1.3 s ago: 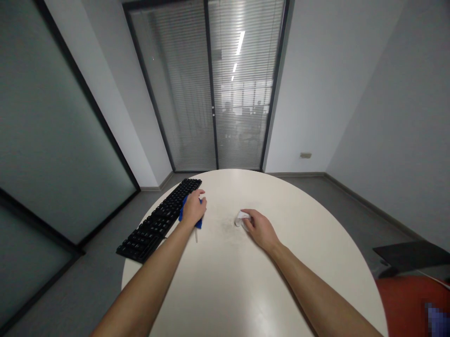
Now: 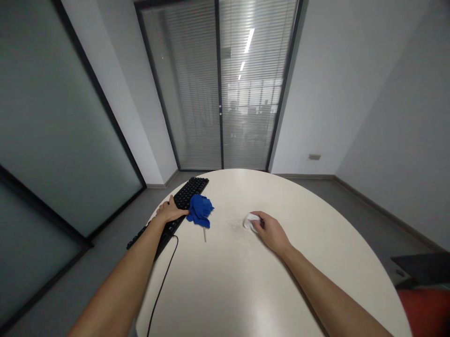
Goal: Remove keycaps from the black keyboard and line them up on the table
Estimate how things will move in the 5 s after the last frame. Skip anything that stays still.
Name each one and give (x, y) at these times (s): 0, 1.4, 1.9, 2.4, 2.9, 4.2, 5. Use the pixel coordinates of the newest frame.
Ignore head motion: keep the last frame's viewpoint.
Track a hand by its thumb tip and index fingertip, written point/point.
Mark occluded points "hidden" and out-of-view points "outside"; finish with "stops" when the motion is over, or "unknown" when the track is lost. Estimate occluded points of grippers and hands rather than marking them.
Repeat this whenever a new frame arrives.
black keyboard: hidden (244, 236) (271, 254) (266, 258) (267, 258) (286, 246) (295, 248)
white keycap puller: (251, 220) (277, 211) (285, 209) (272, 217) (270, 217) (262, 227) (228, 214)
crumpled blue cloth: (200, 210) (200, 210) (200, 210) (200, 210) (200, 210) (200, 210) (207, 200)
right hand: (254, 221)/(250, 216) (271, 208)/(265, 207) (278, 211)/(272, 211) (270, 220)/(271, 222) (267, 220)/(269, 220) (259, 221)/(258, 222) (231, 212)/(228, 206)

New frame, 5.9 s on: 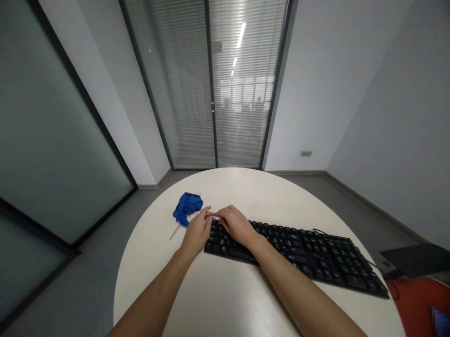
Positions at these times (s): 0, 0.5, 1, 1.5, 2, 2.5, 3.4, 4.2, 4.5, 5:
white keycap puller: (216, 217) (222, 217) (220, 217) (220, 218) (218, 218) (215, 227) (213, 240) (211, 250) (212, 254) (216, 255)
left hand: (208, 217)/(211, 207) (211, 220)/(217, 215) stops
right hand: (222, 218)/(212, 217) (225, 217)/(220, 215) (223, 216)/(220, 215) (224, 218)/(220, 217) (223, 218)/(216, 216) (220, 229)/(212, 226) (219, 240)/(211, 239) (217, 251)/(209, 254) (218, 254)/(209, 257) (226, 255)/(213, 259)

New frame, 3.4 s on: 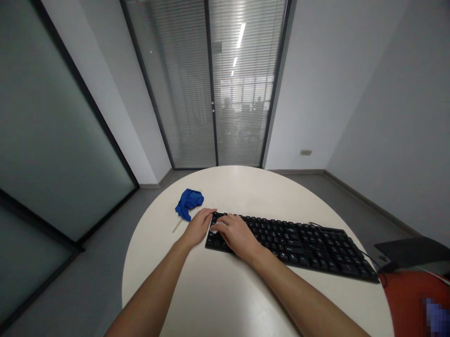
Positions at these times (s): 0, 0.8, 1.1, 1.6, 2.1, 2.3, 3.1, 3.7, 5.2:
white keycap puller: (214, 230) (212, 239) (213, 242) (217, 243) (223, 227) (223, 228) (214, 233) (217, 233) (225, 235)
right hand: (219, 230)/(212, 229) (218, 240)/(210, 242) (219, 242)/(210, 245) (226, 243)/(213, 246) (230, 227)/(222, 226) (229, 230)/(220, 229) (221, 233)/(213, 232) (221, 234)/(214, 233) (230, 236)/(219, 235)

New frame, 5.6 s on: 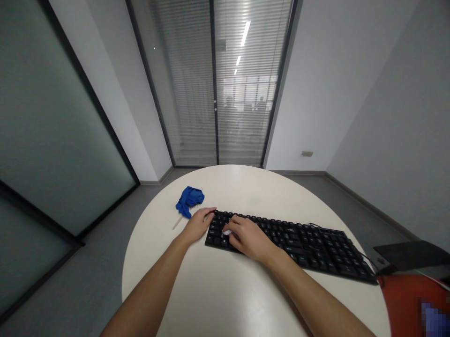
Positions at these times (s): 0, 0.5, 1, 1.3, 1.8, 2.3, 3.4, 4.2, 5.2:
left hand: (213, 214)/(217, 208) (213, 214)/(217, 208) (214, 214)/(217, 209) (213, 214)/(217, 209) (214, 213)/(217, 209) (214, 214)/(217, 209) (214, 214)/(217, 209) (221, 226)/(216, 205) (221, 226)/(219, 207)
right hand: (231, 235)/(224, 233) (233, 238)/(222, 237) (233, 234)/(226, 230) (233, 233)/(225, 232) (232, 239)/(225, 237) (237, 241)/(229, 241) (238, 235)/(231, 234) (236, 227)/(229, 225) (237, 228)/(231, 227)

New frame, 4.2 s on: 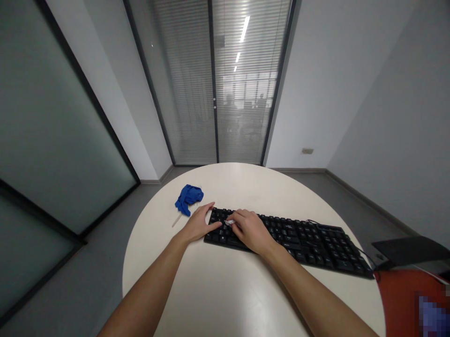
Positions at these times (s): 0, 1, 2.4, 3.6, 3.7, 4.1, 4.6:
white keycap puller: (229, 222) (230, 223) (227, 218) (229, 213) (231, 212) (239, 214) (239, 216)
right hand: (233, 223)/(227, 222) (235, 225)/(229, 224) (231, 219)/(226, 219) (232, 212)/(226, 211) (235, 213)/(228, 212) (244, 213)/(237, 214) (243, 217)/(236, 216)

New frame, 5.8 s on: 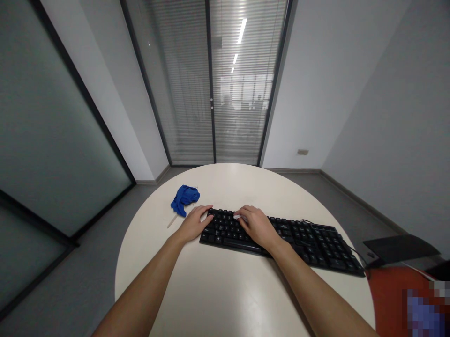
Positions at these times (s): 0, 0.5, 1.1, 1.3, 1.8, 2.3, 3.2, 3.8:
white keycap puller: (236, 216) (231, 223) stops
right hand: (240, 217)/(234, 217) (235, 224)/(229, 224) (236, 222)/(232, 223) (235, 223)/(232, 224) (233, 225)/(227, 225) (230, 227)/(227, 227) (231, 224)/(226, 221) (236, 227)/(229, 224)

